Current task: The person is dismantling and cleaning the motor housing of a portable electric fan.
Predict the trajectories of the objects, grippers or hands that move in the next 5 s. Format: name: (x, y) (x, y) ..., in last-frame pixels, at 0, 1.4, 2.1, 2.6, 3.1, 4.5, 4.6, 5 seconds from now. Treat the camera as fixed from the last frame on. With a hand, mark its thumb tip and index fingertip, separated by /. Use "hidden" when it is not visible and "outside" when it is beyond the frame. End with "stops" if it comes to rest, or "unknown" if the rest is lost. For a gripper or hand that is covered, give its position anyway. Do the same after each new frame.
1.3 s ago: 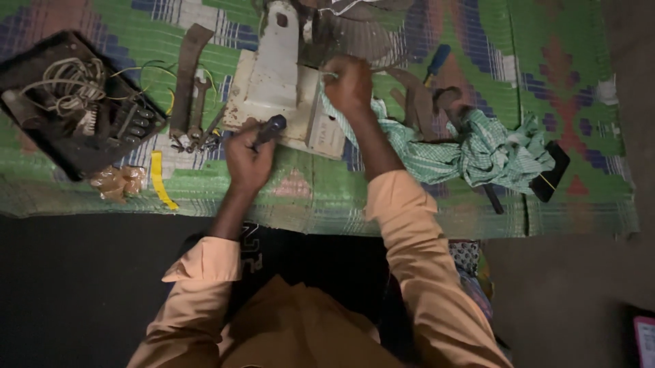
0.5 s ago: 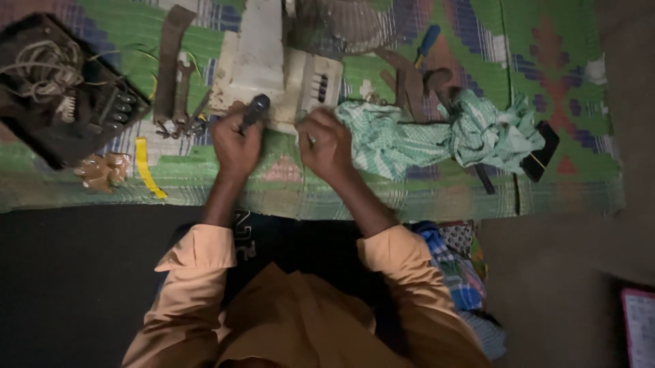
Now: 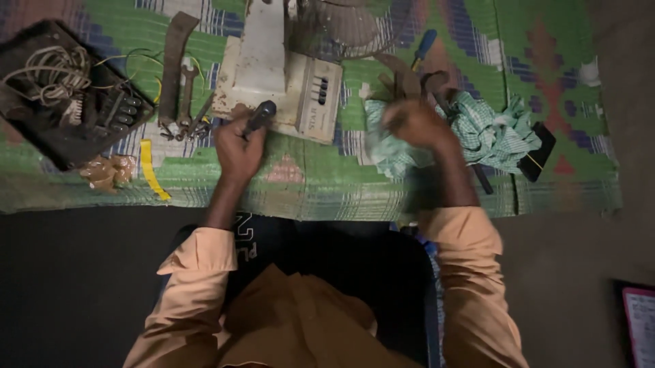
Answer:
green and white checked cloth: (461, 137) (452, 131) (467, 129) (451, 116) stops
black-handled screwdriver: (258, 120) (258, 122) (266, 125) (287, 143) (358, 67) (313, 52) (318, 51) (309, 60)
left hand: (260, 122)/(265, 121) (259, 121)/(257, 126) (262, 128)/(258, 135) (274, 145)/(277, 138) (280, 126)/(273, 129) (245, 95)/(204, 63) (245, 96)/(204, 65) (222, 88)/(201, 69)
right hand: (392, 131)/(385, 125) (336, 75)/(331, 70) (380, 110)/(387, 94) (275, 154)/(275, 134) (331, 82)/(322, 83) (287, 85)/(287, 77) (289, 81)/(289, 73) (285, 94)/(283, 88)

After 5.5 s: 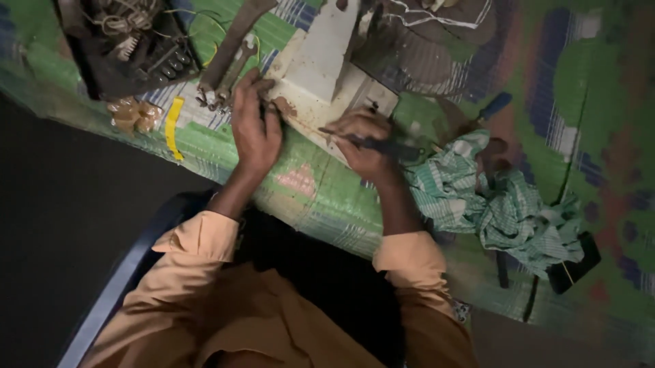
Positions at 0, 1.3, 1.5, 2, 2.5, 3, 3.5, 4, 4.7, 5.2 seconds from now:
black-handled screwdriver: (370, 144) (363, 146) (358, 146) (377, 147) (367, 148) (351, 146) (347, 161) (344, 152) (357, 150) (360, 151)
left hand: (270, 106)/(267, 81) (277, 108)/(276, 87) (278, 111)/(278, 89) (283, 111)/(281, 90) (284, 112)/(282, 90) (283, 113)/(282, 86) (286, 108)/(281, 83) (288, 108)/(285, 85) (290, 108)/(288, 85) (293, 109)/(290, 88)
right hand: (333, 135)/(339, 134) (329, 137)/(335, 133) (326, 136)/(332, 132) (343, 137)/(350, 138) (331, 139)/(337, 135) (323, 131)/(329, 130) (326, 132)/(330, 131) (322, 128)/(326, 122) (330, 129)/(335, 128) (335, 133)/(338, 129)

